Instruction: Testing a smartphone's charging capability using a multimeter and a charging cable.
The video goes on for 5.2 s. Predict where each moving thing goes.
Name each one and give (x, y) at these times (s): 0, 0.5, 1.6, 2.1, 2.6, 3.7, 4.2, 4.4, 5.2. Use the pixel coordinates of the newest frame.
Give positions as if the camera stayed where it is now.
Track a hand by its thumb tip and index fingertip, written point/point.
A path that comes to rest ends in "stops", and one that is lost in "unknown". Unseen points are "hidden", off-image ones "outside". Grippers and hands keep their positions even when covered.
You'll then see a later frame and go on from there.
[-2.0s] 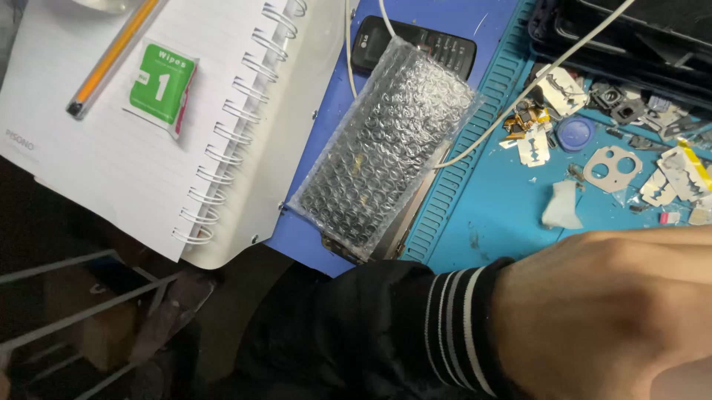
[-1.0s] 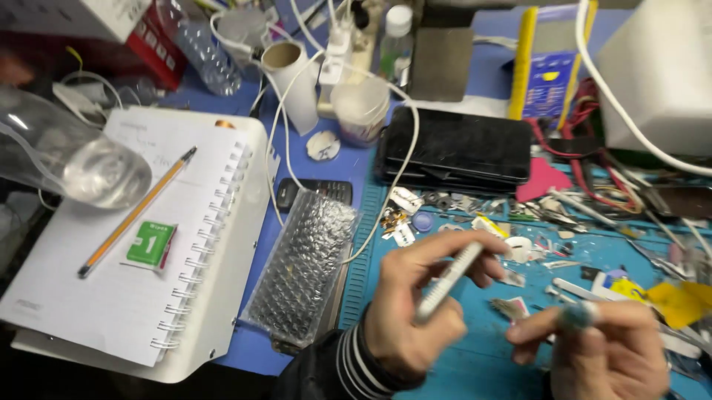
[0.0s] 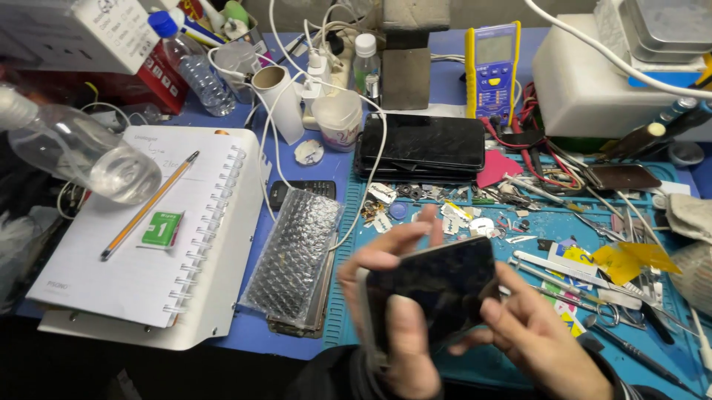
black-screen smartphone with silver edge: (428, 296) (537, 270) (570, 209) (563, 205) (565, 208) (559, 205) (555, 217) (562, 215) (562, 212)
left hand: (409, 302)/(392, 258) (523, 328)/(544, 299) (534, 216)/(527, 228) unknown
right hand: (492, 304)/(471, 260) (565, 242)/(568, 213) (597, 176)/(567, 177) (589, 176)/(566, 176) (592, 176)/(567, 179) (581, 186)/(557, 171) (571, 193)/(554, 181) (578, 189)/(559, 179) (578, 188)/(555, 173)

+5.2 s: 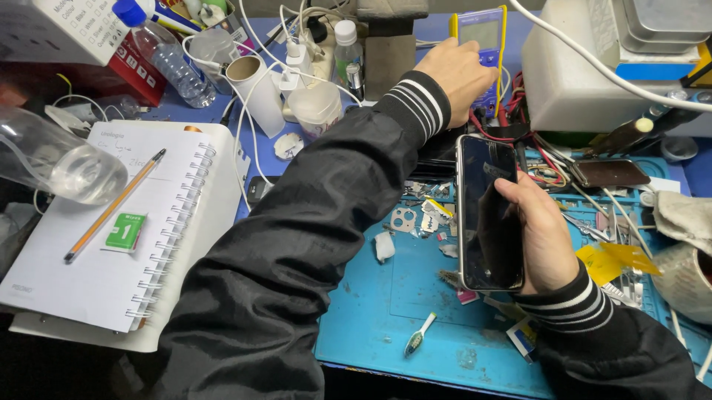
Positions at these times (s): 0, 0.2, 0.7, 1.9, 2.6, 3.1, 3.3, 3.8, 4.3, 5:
black-screen smartphone with silver edge: (491, 212) (491, 212) (490, 213) (500, 201) (397, 193) (402, 191) (409, 195) (409, 203) stops
patterned mug stuffed with a white cloth: (683, 261) (683, 261) (683, 261) (683, 261) (683, 261) (683, 261) (683, 261) (697, 254) (711, 196) (637, 181)
left hand: (461, 93)/(474, 84) (462, 91)/(474, 83) (465, 93)/(475, 83) (474, 147)/(460, 116) (395, 175)/(437, 155) (401, 173)/(447, 157) (407, 177)/(455, 163) (407, 181)/(452, 169) stops
right hand: (503, 187)/(483, 171) (503, 187)/(484, 168) (504, 186)/(489, 175) (517, 178)/(498, 157) outside outside outside outside outside outside/(706, 194)

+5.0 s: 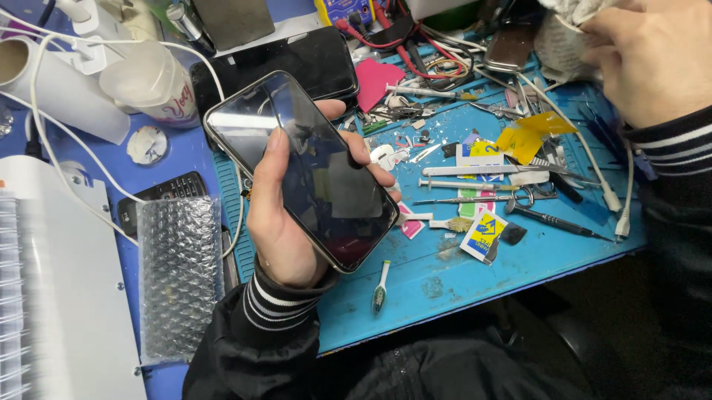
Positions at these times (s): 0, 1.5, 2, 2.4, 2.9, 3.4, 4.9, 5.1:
black-screen smartphone with silver edge: (303, 170) (297, 180) (279, 180) (284, 176) (261, 176) (262, 174) (297, 183) (340, 178)
white charging cable: (630, 178) hidden hidden hidden (565, 103) (542, 97) (552, 117) (552, 117)
left hand: (279, 138)/(338, 103) (261, 142)/(330, 107) (249, 145)/(298, 104) (263, 143)/(305, 101) (255, 148)/(238, 99) (256, 144)/(232, 103) (379, 187)/(294, 112) (416, 204)/(369, 123)

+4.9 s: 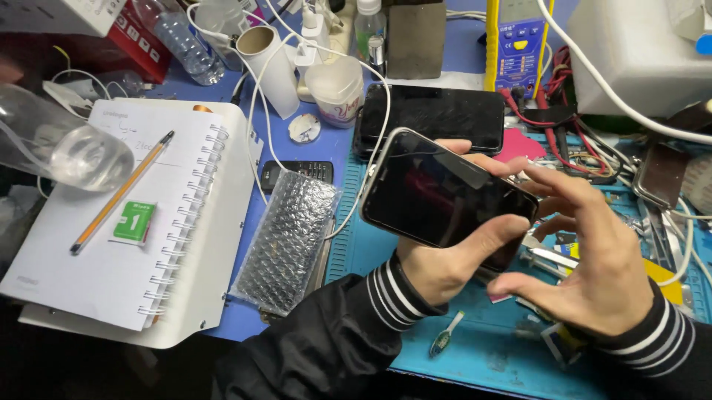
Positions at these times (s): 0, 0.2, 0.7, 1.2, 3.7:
black-screen smartphone with silver edge: (448, 198) (471, 210) (520, 202) (497, 210) (492, 218)
left hand: (518, 227)/(471, 146) (541, 254)/(522, 175) (354, 170)/(358, 94) outside unknown
right hand: (492, 285)/(533, 166) (504, 274)/(522, 168) (525, 253)/(570, 162) (505, 260)/(542, 168) (500, 262)/(530, 171)

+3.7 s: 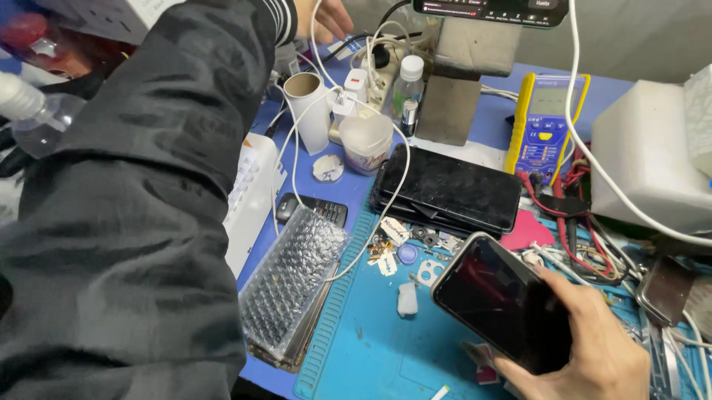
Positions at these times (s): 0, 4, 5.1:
black-screen smartphone with silver edge: (503, 306) (496, 293) (488, 286)
right hand: (504, 352)/(546, 270) (504, 344)/(540, 270) (494, 336)/(526, 254)

